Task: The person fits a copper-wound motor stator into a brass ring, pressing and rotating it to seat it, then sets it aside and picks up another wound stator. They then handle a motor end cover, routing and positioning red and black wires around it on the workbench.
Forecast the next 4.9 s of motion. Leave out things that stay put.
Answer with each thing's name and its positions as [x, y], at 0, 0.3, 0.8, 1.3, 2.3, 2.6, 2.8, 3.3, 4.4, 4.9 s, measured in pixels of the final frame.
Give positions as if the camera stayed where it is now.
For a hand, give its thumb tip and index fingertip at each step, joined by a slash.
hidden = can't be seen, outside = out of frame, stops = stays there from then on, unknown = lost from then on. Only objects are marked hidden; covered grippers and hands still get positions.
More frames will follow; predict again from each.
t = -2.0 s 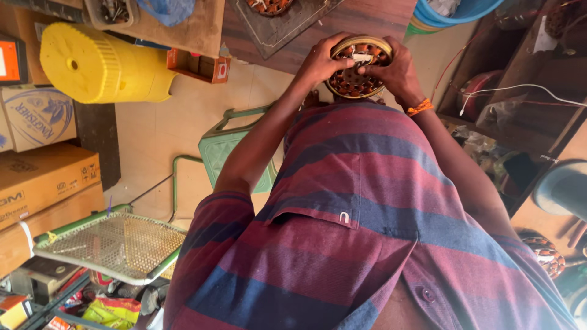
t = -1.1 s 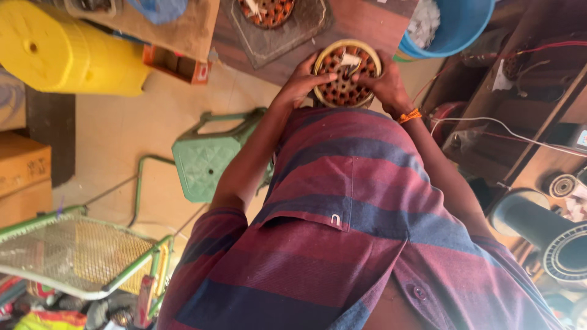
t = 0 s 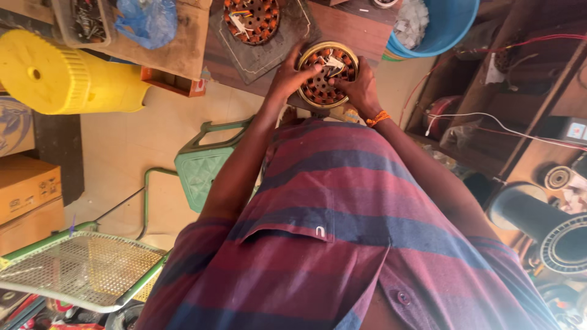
brass ring: [327, 74] [321, 78] [326, 74] [324, 77] [323, 79] [325, 79] [325, 78] [323, 77] [322, 89] [325, 71]
copper-wound stator: [327, 75] [320, 80] [326, 75] [324, 78] [323, 80] [325, 79] [325, 79] [323, 78] [322, 89] [325, 71]
left hand: [327, 62]/[314, 38] [322, 62]/[320, 41] [324, 57]/[321, 41] [323, 68]/[306, 39] [321, 74]/[301, 47] [320, 75]/[298, 45] [319, 77]/[298, 48] [325, 79]/[306, 42] [314, 89]/[312, 84] [286, 62]/[296, 59]
right hand: [325, 77]/[344, 59] [323, 64]/[337, 60] [325, 63]/[338, 49] [323, 73]/[335, 51] [321, 86]/[339, 56] [323, 85]/[338, 54] [322, 84]/[337, 49] [318, 85]/[330, 49] [367, 61]/[351, 50] [348, 77]/[344, 58]

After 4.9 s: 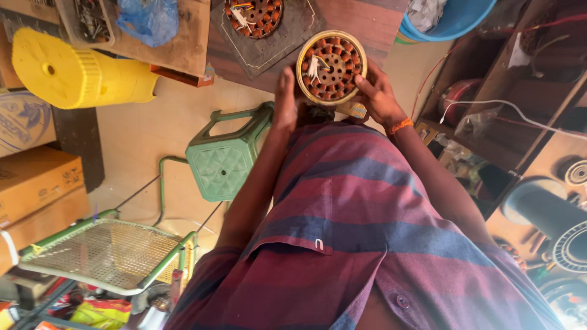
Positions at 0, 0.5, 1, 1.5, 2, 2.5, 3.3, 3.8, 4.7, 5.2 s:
brass ring: [331, 68] [332, 66] [333, 82] [338, 66] [338, 81] [335, 77] [339, 72] [354, 53] [351, 56] [328, 50]
copper-wound stator: [331, 68] [331, 67] [332, 84] [337, 68] [338, 84] [335, 79] [342, 74] [373, 58] [288, 82] [287, 84]
left hand: [290, 62]/[301, 56] [292, 35]/[305, 42] [316, 49]/[320, 50] [297, 41]/[317, 42] [318, 50]/[328, 56] [298, 56]/[316, 52] [303, 60]/[324, 57] [329, 46]/[320, 17] [265, 98]/[270, 78] [267, 85]/[278, 67]
right hand: [354, 75]/[350, 53] [363, 62]/[351, 47] [353, 80]/[351, 58] [374, 60]/[355, 58] [376, 70]/[354, 69] [360, 89]/[353, 77] [364, 81]/[356, 63] [392, 54]/[371, 31] [389, 32]/[382, 13] [386, 117]/[382, 109]

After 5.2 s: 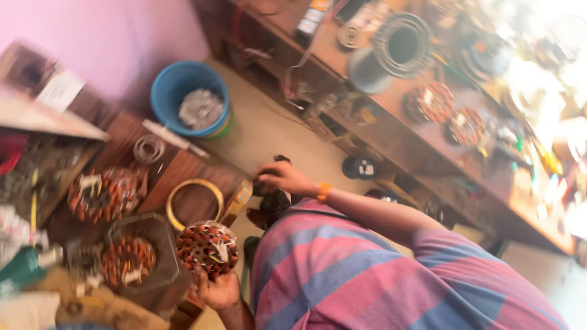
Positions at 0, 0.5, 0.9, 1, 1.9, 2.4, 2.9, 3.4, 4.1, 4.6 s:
copper-wound stator: [207, 248] [271, 162] [301, 128] [299, 128] [298, 139] [300, 143] [282, 153] [300, 105] [288, 114] [293, 145]
left hand: [199, 269]/[190, 252] [256, 170]/[257, 153] [289, 133]/[285, 119] [289, 133]/[284, 120] [293, 140]/[282, 140] [294, 148]/[284, 146] [276, 159]/[263, 154] [288, 99]/[283, 92] [277, 116]/[271, 106] [285, 153]/[274, 144]
right hand: [258, 177]/[252, 176] [439, 101]/[432, 99] outside outside outside outside outside outside outside outside

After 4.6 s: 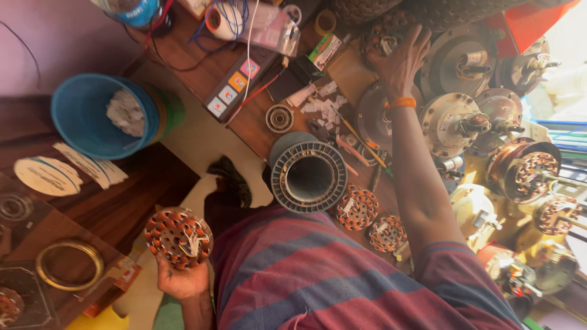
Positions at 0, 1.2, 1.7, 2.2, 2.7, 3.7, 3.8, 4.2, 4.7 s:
copper-wound stator: [178, 237] [179, 236] [180, 233] [301, 194] [389, 113] [393, 61] hidden hidden hidden
copper-wound stator: [387, 39] [386, 39] [381, 51] [404, 110] [404, 110] hidden hidden hidden hidden
copper-wound stator: [356, 208] [356, 208] [356, 208] [356, 208] [356, 208] [356, 208] [356, 208] [344, 205] [399, 44]
left hand: [158, 255]/[157, 231] [165, 259]/[154, 235] [164, 258]/[157, 238] [290, 205]/[279, 168] [331, 174]/[305, 125] [244, 214]/[244, 196] [247, 219]/[246, 201] [253, 206]/[256, 191] [207, 212]/[209, 198]
right hand: [367, 47]/[418, 18] [366, 54]/[391, 21] [369, 49]/[393, 13] [331, 251]/[334, 200] [373, 130]/[408, 82] [409, 56]/[419, 38] unknown

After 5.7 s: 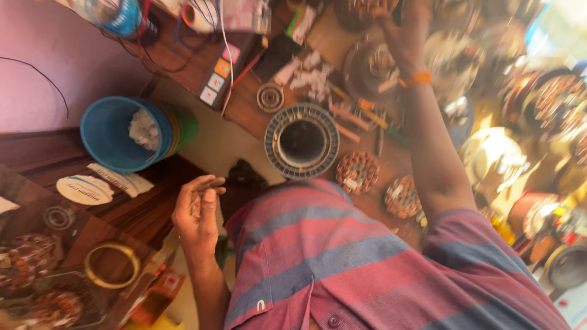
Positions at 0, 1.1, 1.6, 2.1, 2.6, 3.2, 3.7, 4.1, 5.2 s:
copper-wound stator: [358, 171] outside outside [366, 5] [366, 5] [366, 5] hidden hidden hidden
copper-wound stator: [404, 197] [404, 197] [404, 197] [399, 198] [394, 199] [405, 193] outside outside hidden
left hand: [208, 189]/[208, 176] [202, 193]/[202, 180] [186, 209]/[185, 199] [191, 185]/[190, 172] [228, 164]/[226, 153] [223, 167]/[226, 155] [191, 187]/[190, 175] [177, 208]/[175, 197] [173, 220]/[163, 214]
right hand: [369, 24]/outside [354, 18]/outside [352, 1]/outside [397, 55]/[408, 44] [381, 203]/[404, 202] [379, 191]/[416, 175] [364, 27]/outside [355, 4]/outside unknown

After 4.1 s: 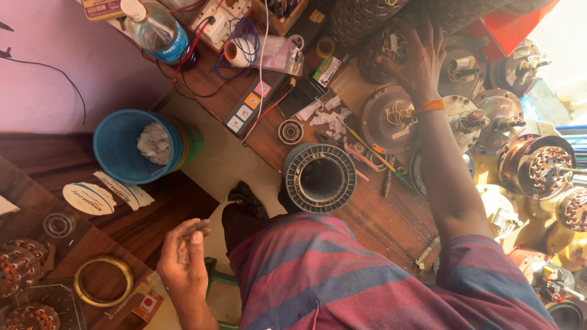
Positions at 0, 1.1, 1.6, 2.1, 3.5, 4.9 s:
copper-wound stator: [14, 267] [14, 267] [14, 267] [0, 267] [422, 102] [430, 23]
copper-wound stator: [30, 318] [30, 318] [30, 318] [30, 318] [86, 308] [194, 228]
left hand: [197, 233]/[195, 221] [193, 246]/[184, 238] [94, 323]/[96, 318] outside [36, 299]/[62, 291] [230, 207]/[181, 183]

